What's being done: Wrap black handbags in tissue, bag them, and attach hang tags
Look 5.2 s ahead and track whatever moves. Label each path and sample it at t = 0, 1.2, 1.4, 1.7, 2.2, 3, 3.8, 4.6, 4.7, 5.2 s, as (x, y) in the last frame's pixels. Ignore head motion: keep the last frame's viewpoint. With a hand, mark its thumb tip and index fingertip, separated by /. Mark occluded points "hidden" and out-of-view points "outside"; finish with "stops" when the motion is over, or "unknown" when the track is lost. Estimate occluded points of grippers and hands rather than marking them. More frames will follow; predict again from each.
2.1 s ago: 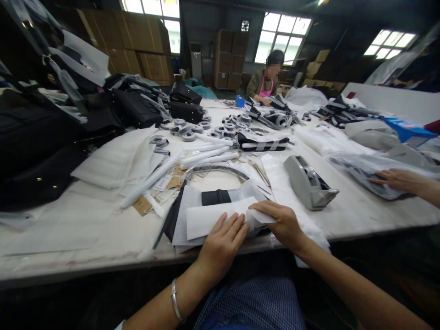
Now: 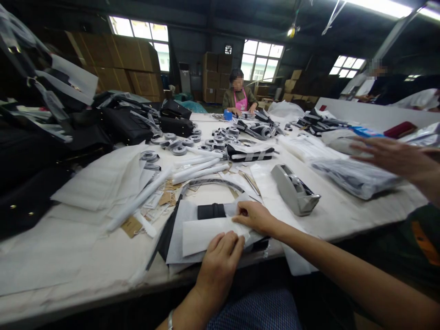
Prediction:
right hand: (234, 218)/(240, 218) (302, 182)/(302, 191) (307, 178)/(304, 185) (337, 186)/(329, 187) (322, 212)/(319, 216) (258, 227)/(262, 225) (230, 216)/(230, 206) (231, 219)/(222, 203) (232, 225)/(221, 205) (234, 207)/(229, 204)

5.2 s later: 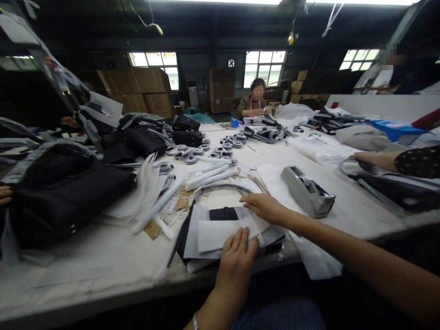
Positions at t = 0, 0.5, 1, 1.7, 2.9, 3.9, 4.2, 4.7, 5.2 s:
black handbag wrapped in tissue: (225, 226) (228, 226) (226, 228) (226, 227) (220, 216) (216, 202) (223, 216) (225, 225) (225, 225)
folded white foam sheet: (230, 234) (229, 232) (230, 233) (229, 228) (219, 208) (215, 191) (220, 213) (230, 230) (230, 230)
translucent wrapping strip: (253, 225) (249, 230) (248, 228) (251, 227) (239, 205) (231, 189) (237, 206) (246, 226) (246, 226)
translucent wrapping strip: hidden hidden hidden hidden (301, 231) (221, 262) (212, 278) (212, 278) (216, 207)
left hand: (251, 249)/(255, 238) (215, 252)/(230, 238) (203, 255)/(219, 240) (198, 256)/(221, 240) (205, 242)/(206, 222) (203, 231)/(199, 211) (202, 244)/(207, 226) (203, 252)/(217, 242) (201, 251)/(216, 241)
right hand: (244, 208)/(239, 206) (255, 236)/(246, 223) (255, 235)/(246, 223) (247, 268)/(243, 270) (292, 211)/(287, 211) (220, 231)/(217, 216) (254, 229)/(245, 229) (233, 196)/(232, 190) (213, 198)/(216, 185)

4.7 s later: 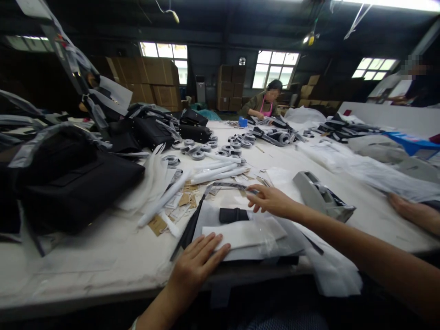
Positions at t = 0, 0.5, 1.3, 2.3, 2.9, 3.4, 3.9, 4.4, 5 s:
black handbag wrapped in tissue: (237, 229) (237, 229) (237, 229) (243, 227) (242, 225) (240, 226) (233, 221) (232, 223) (239, 223)
folded white foam sheet: (242, 234) (242, 234) (242, 234) (245, 228) (245, 228) (244, 229) (237, 224) (235, 226) (241, 226)
translucent wrapping strip: (221, 289) (225, 208) (229, 240) (235, 251) (247, 324) (256, 267) (235, 230) (233, 228) (233, 225)
left hand: (214, 256)/(229, 247) (213, 255)/(229, 246) (218, 261)/(225, 247) (225, 260)/(233, 240) (224, 258)/(234, 241) (226, 259)/(236, 247) (224, 254)/(233, 244) (223, 250)/(232, 235) (226, 249)/(233, 239)
right hand: (247, 198)/(245, 192) (222, 198)/(226, 185) (245, 250)/(233, 230) (240, 302)/(225, 298) outside (270, 266)/(247, 258) (240, 216)/(227, 216) (227, 220)/(230, 218) (224, 213)/(229, 204)

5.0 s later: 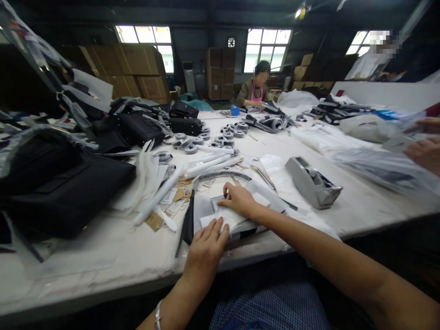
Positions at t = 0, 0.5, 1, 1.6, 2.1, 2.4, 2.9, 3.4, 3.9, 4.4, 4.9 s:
translucent wrapping strip: (228, 214) (227, 215) (226, 212) (227, 212) (226, 212) (225, 212) (222, 214) (221, 214) (220, 210) (221, 212) (225, 213)
right hand: (218, 203)/(223, 195) (321, 174)/(321, 173) (330, 169)/(326, 176) (359, 196)/(350, 198) (349, 204)/(351, 206) (337, 216)/(327, 214) (223, 210)/(227, 209) (219, 209)/(219, 202) (214, 205)/(219, 198) (212, 192)/(215, 191) (212, 200)/(214, 204)

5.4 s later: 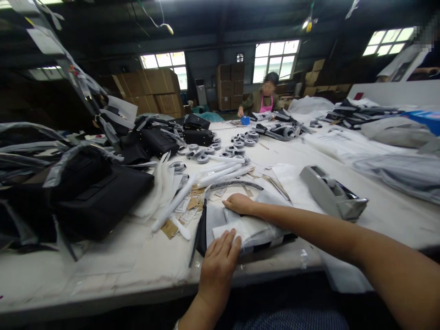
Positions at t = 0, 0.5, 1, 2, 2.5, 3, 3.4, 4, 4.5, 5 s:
black handbag wrapped in tissue: (242, 225) (248, 226) (249, 214) (266, 211) (274, 212) (284, 213) (293, 214) (294, 218) (264, 221) (251, 229)
folded white foam sheet: (247, 230) (250, 227) (257, 231) hidden hidden hidden hidden hidden hidden hidden
translucent wrapping strip: (268, 229) (269, 222) (275, 210) hidden hidden hidden hidden hidden hidden hidden
coiled wrapped shoulder strap: hidden (178, 167) (178, 167) (178, 167) (178, 163) (211, 174) (229, 177) (292, 189) (263, 187) (232, 191)
left hand: (229, 251)/(240, 239) (212, 234)/(207, 218) (191, 223)/(196, 211) (192, 173)/(193, 176) (194, 165)/(192, 162) (216, 166)/(214, 170) (274, 183)/(268, 191) (295, 173)/(286, 189) (261, 173)/(255, 177) (229, 181)/(223, 177)
right hand: (222, 202)/(228, 210) (289, 211)/(288, 203) (298, 207)/(296, 184) (238, 247)/(232, 239) unknown

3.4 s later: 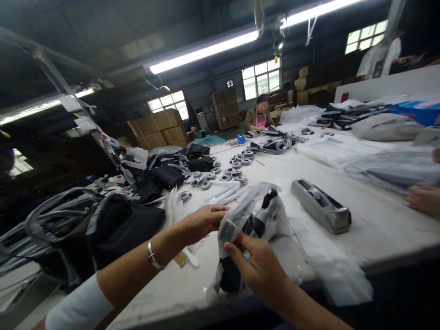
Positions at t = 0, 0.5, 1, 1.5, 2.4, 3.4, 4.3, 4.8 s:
black handbag wrapped in tissue: (253, 237) (252, 241) (243, 243) (225, 252) (218, 245) (211, 255) (208, 260) (207, 263)
coiled wrapped shoulder strap: (217, 208) (243, 220) (231, 219) (214, 223) (206, 208) hidden hidden hidden
cardboard strip: hidden hidden (275, 203) (275, 203) hidden (195, 220) (179, 235) (177, 231)
left hand: (235, 216)/(237, 220) (237, 212)/(242, 220) (221, 213)/(225, 212) (204, 219)/(206, 213) (202, 207)/(204, 202) (208, 212)/(212, 203) (208, 213)/(211, 205) (209, 214)/(204, 198)
right hand: (227, 246)/(220, 240) (228, 242)/(237, 257) (252, 233)/(254, 216) (261, 217)/(262, 213) unknown

